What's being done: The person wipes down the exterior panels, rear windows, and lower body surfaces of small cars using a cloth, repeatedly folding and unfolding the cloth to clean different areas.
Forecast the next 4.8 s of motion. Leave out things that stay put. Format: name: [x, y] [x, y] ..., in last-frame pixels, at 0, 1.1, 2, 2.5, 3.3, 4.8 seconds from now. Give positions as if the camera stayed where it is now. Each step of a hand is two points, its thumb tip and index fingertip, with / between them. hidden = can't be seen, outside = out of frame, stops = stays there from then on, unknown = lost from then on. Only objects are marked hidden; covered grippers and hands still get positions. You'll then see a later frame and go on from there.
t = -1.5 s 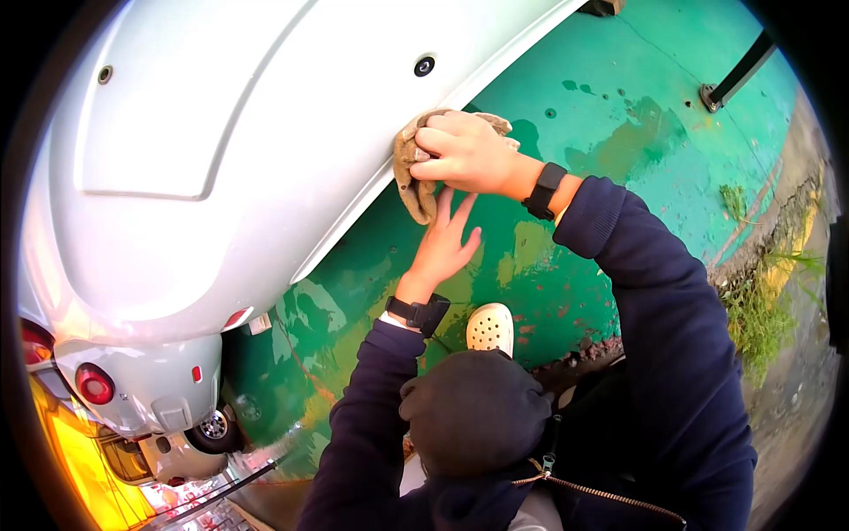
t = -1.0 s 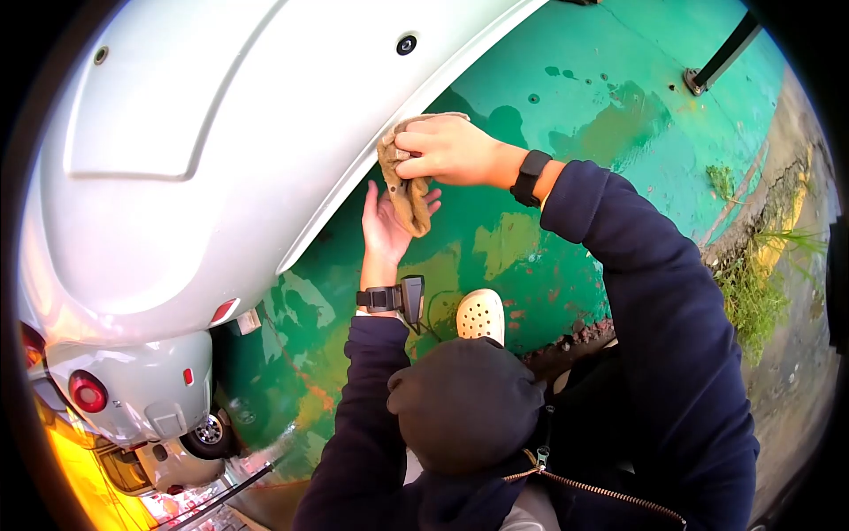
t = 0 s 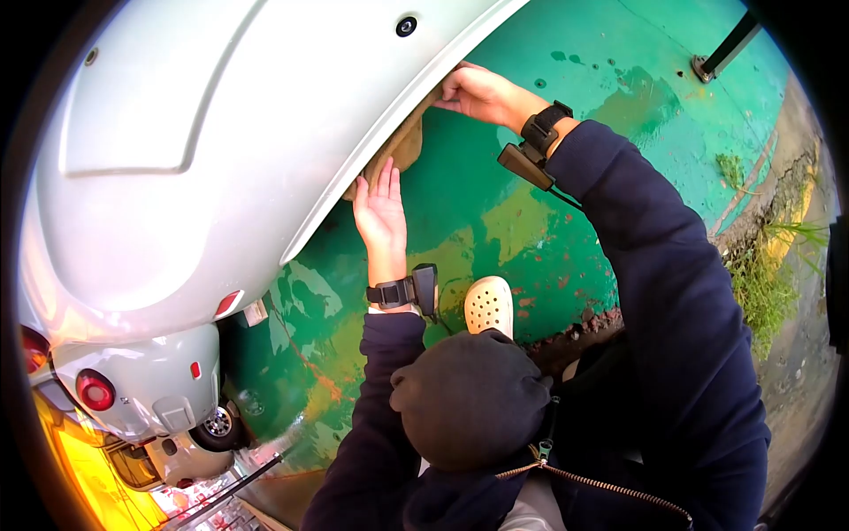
tan cleaning cloth: [399, 146] [375, 181] [428, 110] [394, 230] [428, 197] [435, 238]
left hand: [357, 177]/[365, 162] [325, 221]/[328, 209] [399, 153]/[395, 140] [361, 225]/[363, 211] [431, 219]/[425, 202] [437, 237]/[434, 228]
right hand: [440, 88]/[426, 69] [403, 129]/[386, 113] [479, 68]/[474, 48] [435, 228]/[414, 233] [430, 228]/[412, 220] [521, 171]/[503, 163]

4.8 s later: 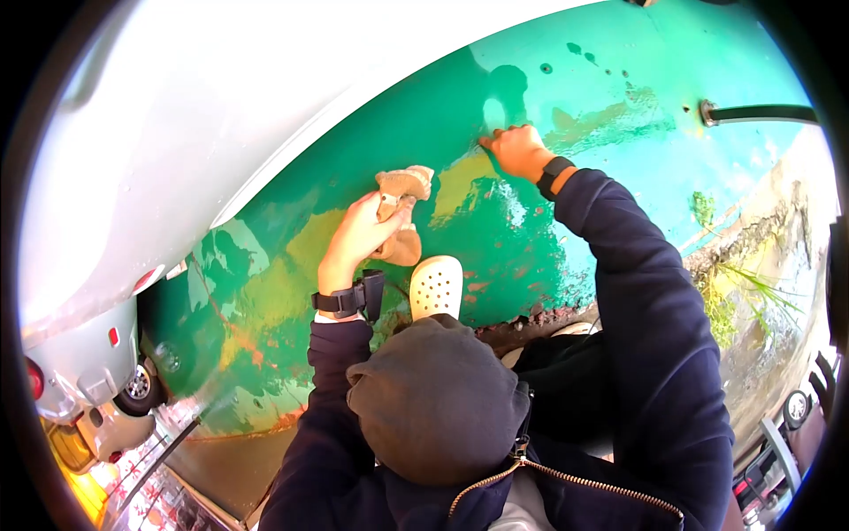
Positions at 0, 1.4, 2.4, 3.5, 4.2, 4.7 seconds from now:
tan cleaning cloth: [401, 212] [622, 93] [511, 149] [481, 162] [480, 152] [454, 98]
left hand: [405, 213]/[401, 199] [553, 128]/[550, 116] [511, 128]/[532, 96] [436, 118]/[446, 81] [436, 182]/[420, 143] [467, 139]/[456, 95]
right hand: [503, 152]/[483, 139] [681, 131]/[677, 100] [544, 127]/[534, 144] [495, 135]/[466, 135] [504, 116]/[507, 105] [479, 47]/[466, 24]

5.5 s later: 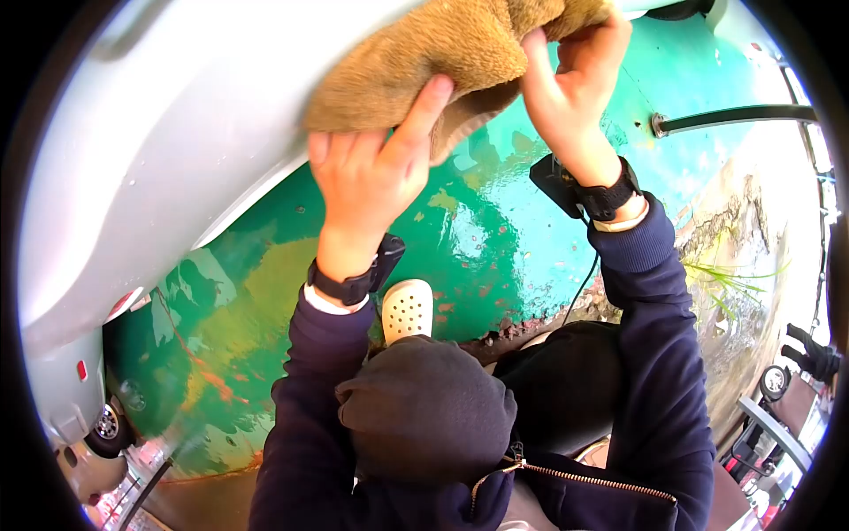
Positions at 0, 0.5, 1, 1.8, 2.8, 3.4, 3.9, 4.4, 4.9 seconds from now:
tan cleaning cloth: [444, 60] [462, 90] [461, 145] [418, 178] [435, 199] [436, 196] [452, 174] [475, 153] [474, 170]
left hand: [414, 129]/[431, 83] [432, 155]/[455, 115] [432, 179]/[433, 138] [394, 163]/[407, 150] [395, 169]/[431, 154] [408, 181]/[438, 160] [406, 168]/[445, 154] [446, 194]/[441, 148] [383, 167]/[382, 162]
right hand: [527, 32]/outside [507, 83]/[521, 52] [487, 136]/[477, 107] [473, 190]/[464, 170] [486, 153]/[483, 175] [502, 155]/[462, 157] [490, 140]/[461, 133] [538, 115]/[527, 110] [580, 156]/[569, 151]

